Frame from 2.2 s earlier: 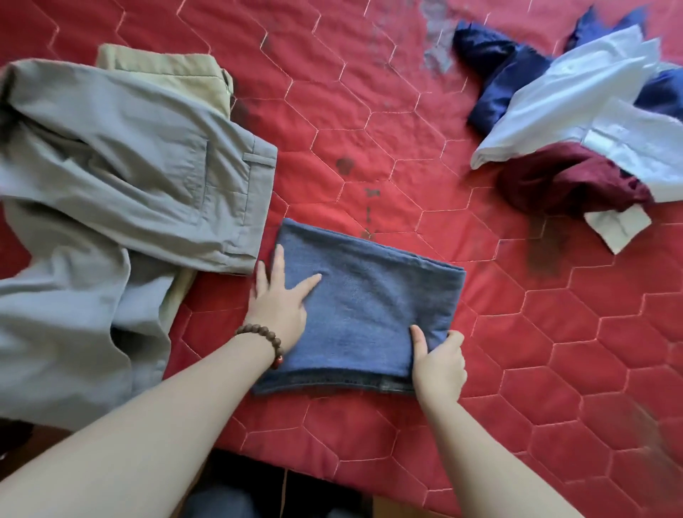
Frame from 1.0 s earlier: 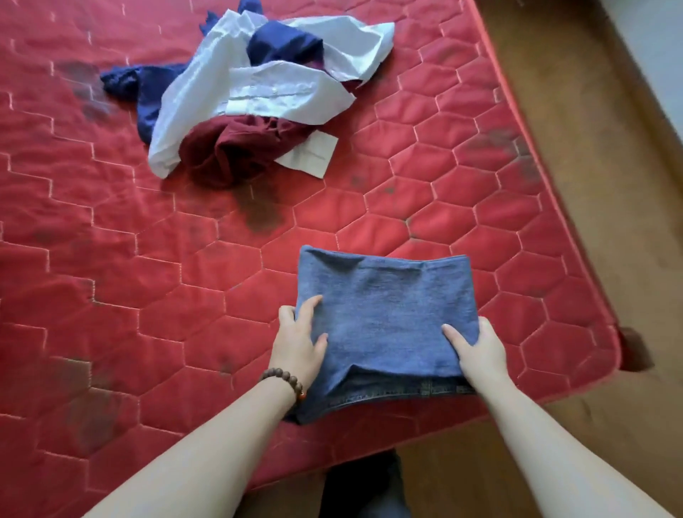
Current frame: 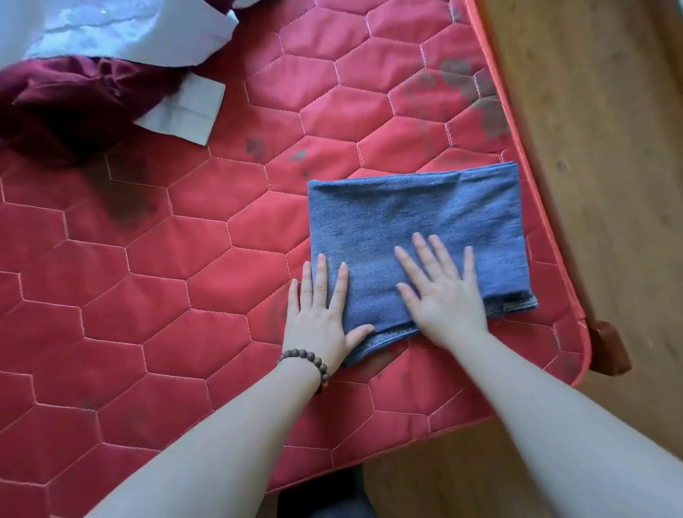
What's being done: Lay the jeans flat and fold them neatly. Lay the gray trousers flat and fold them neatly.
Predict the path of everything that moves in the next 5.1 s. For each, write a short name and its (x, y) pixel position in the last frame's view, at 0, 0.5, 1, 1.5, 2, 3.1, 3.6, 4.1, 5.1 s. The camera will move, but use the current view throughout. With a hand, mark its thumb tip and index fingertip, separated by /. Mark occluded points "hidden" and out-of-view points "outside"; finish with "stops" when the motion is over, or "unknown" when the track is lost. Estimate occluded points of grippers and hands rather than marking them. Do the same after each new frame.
left hand: (372, 322)/(338, 263) (311, 304)/(283, 255) outside unknown
right hand: (403, 286)/(403, 251) (414, 280)/(429, 244) (24, 374)/(55, 306) outside outside unknown

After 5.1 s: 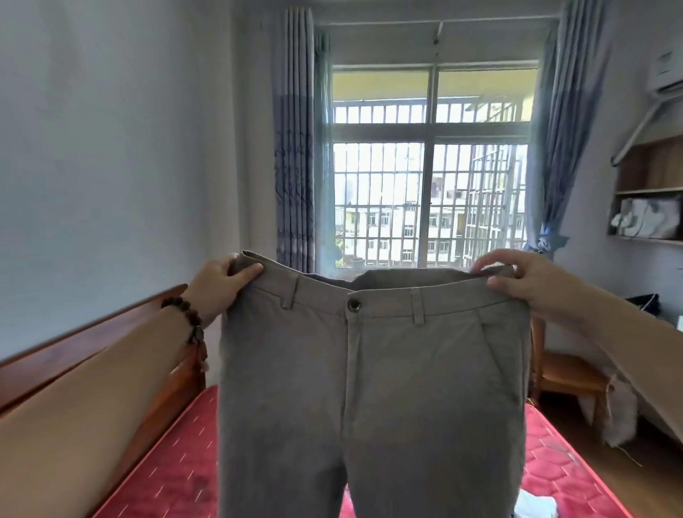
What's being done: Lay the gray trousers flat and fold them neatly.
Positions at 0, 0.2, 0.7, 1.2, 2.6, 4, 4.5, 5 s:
gray trousers: (368, 417) (391, 426) (433, 452) (431, 449) (447, 474) (434, 424) (477, 430) (510, 500)
left hand: (261, 264)/(260, 270) (277, 272)/(282, 270) (310, 296)/(314, 291) (293, 267)/(288, 269) (404, 323)/(404, 332) (411, 254)/(406, 258) (438, 184)/(422, 193) (441, 135)/(430, 134)
right hand: (479, 283)/(468, 272) (525, 320)/(497, 295) (562, 288)/(570, 288) (572, 315)/(538, 307) (442, 327)/(447, 346) (473, 239)/(501, 192) (523, 277)/(508, 266) (566, 461)/(552, 430)

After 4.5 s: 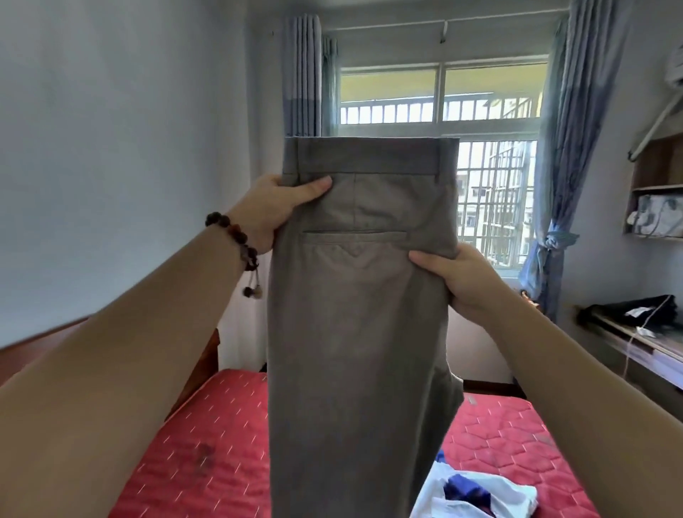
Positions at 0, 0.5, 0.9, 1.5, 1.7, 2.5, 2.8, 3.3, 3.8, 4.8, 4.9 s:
gray trousers: (361, 374) (353, 408) (328, 450) outside outside outside outside outside outside outside outside
left hand: (331, 182)/(329, 189) (300, 149)/(292, 148) (231, 128)/(221, 134) outside outside (96, 507)/(127, 481) (234, 445)/(234, 448) (295, 387)/(296, 392) (281, 451)/(275, 456) (287, 504)/(276, 511) (287, 493)/(277, 499)
right hand: (411, 257)/(408, 249) (424, 398)/(420, 377) (451, 426)/(443, 423) outside outside (264, 512)/(266, 504) (328, 438)/(332, 442) (347, 392)/(354, 393) (327, 449)/(333, 458) (330, 510)/(338, 504) (330, 498)/(340, 490)

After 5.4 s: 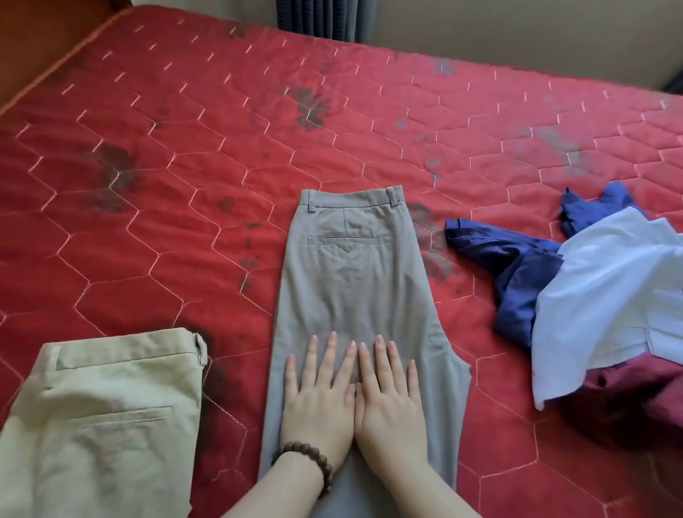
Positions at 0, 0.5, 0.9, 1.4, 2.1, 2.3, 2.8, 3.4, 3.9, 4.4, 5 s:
gray trousers: (361, 368) (363, 447) stops
left hand: (350, 390)/(345, 358) outside/(337, 507) outside outside outside outside outside (334, 360)/(328, 312) (325, 362)/(310, 313) stops
right hand: (362, 389)/(365, 355) outside/(359, 504) outside outside outside outside outside (354, 362)/(367, 321) (314, 292)/(305, 262) (361, 216)/(373, 194) (315, 211)/(321, 182)

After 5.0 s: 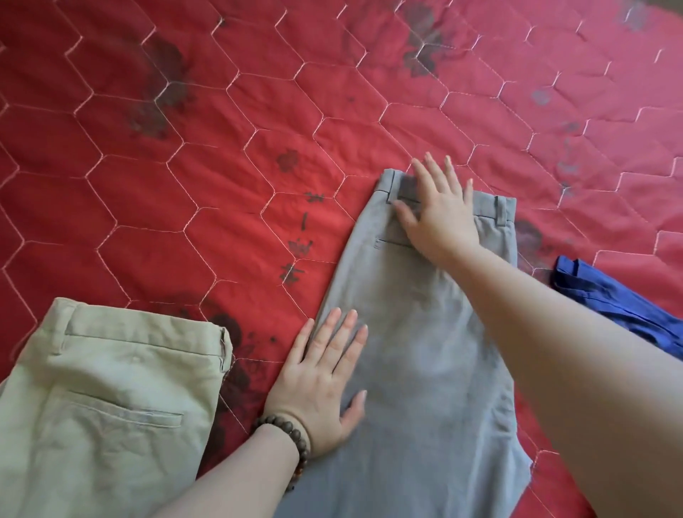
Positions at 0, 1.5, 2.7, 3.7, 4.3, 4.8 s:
left hand: (361, 395)/(358, 328) (361, 397)/(359, 328) (360, 386)/(360, 325) outside outside outside
right hand: (397, 200)/(416, 159) (443, 194)/(471, 186) (460, 359)/(484, 322) outside outside outside

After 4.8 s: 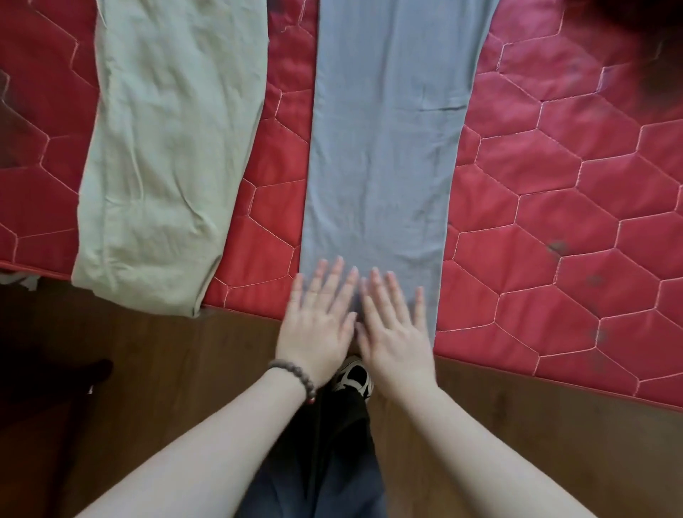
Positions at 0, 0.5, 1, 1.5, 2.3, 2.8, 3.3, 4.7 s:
gray trousers: (393, 96) (393, 96) (388, 120) (392, 99) (386, 84) (386, 74) (387, 88) (389, 58)
left hand: (348, 312)/(344, 270) (287, 282)/(310, 252) (310, 300)/(328, 296) (324, 224)/(318, 246) (315, 64)/(324, 84) (319, 198)/(323, 198) (332, 93)/(316, 83) (278, 170)/(305, 204)
right hand: (361, 320)/(370, 279) (448, 320)/(436, 281) (419, 351)/(394, 338) (429, 248)/(425, 257) (455, 89)/(448, 106) (429, 193)/(440, 206) (439, 96)/(447, 86) (441, 191)/(428, 213)

